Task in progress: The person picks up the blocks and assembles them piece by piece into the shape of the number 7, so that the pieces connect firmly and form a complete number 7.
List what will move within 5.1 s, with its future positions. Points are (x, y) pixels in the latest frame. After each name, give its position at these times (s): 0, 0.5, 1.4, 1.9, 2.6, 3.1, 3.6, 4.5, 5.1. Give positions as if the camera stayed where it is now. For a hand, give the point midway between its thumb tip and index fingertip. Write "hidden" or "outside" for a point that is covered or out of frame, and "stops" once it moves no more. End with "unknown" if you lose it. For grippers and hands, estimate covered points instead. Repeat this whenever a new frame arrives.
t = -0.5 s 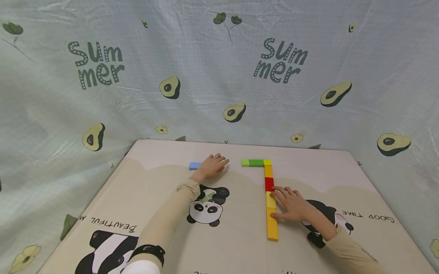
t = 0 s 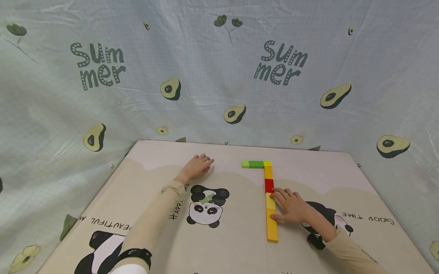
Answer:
light blue rectangular block: (198, 167) (201, 167) (201, 168) (201, 168) (201, 167) (201, 167) (210, 165) (228, 165) (236, 163)
left hand: (209, 164) (200, 165) (197, 168) (196, 168) (196, 168) (197, 167) (205, 164) (223, 164) (230, 163)

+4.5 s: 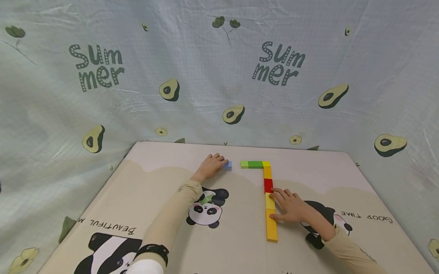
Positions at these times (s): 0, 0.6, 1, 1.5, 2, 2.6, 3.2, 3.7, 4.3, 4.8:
light blue rectangular block: (227, 165) (235, 164) stops

